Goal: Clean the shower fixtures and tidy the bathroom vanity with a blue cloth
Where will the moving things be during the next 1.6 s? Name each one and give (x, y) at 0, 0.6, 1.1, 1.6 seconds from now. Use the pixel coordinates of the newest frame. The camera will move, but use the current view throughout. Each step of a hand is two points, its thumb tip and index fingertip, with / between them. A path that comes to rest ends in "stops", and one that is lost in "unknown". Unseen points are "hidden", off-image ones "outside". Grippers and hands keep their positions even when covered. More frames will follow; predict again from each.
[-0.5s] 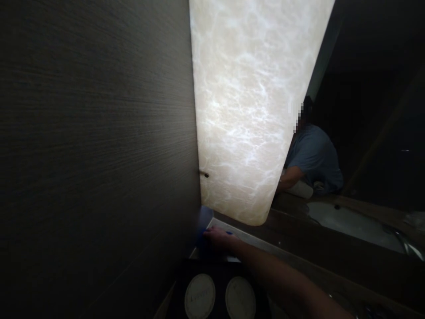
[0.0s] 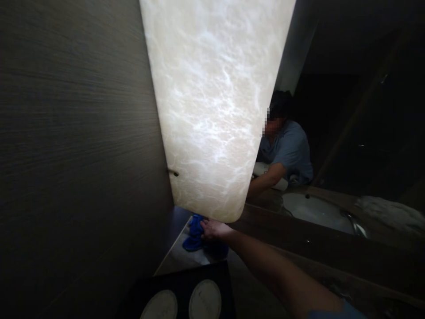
blue cloth: (198, 236) (261, 254) (285, 256) (254, 285)
right hand: (202, 237)/(202, 223) (263, 247)/(254, 245) (289, 251)/(280, 251) (266, 307)/(264, 314)

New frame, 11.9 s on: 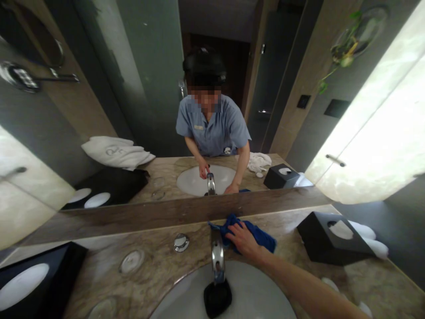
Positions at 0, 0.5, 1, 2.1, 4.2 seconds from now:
blue cloth: (252, 235) (183, 238) (188, 250) (181, 257) (272, 249)
right hand: (232, 234)/(225, 230) (168, 248)/(164, 247) (178, 260)/(178, 242) (183, 230)/(178, 222) (361, 212)/(352, 211)

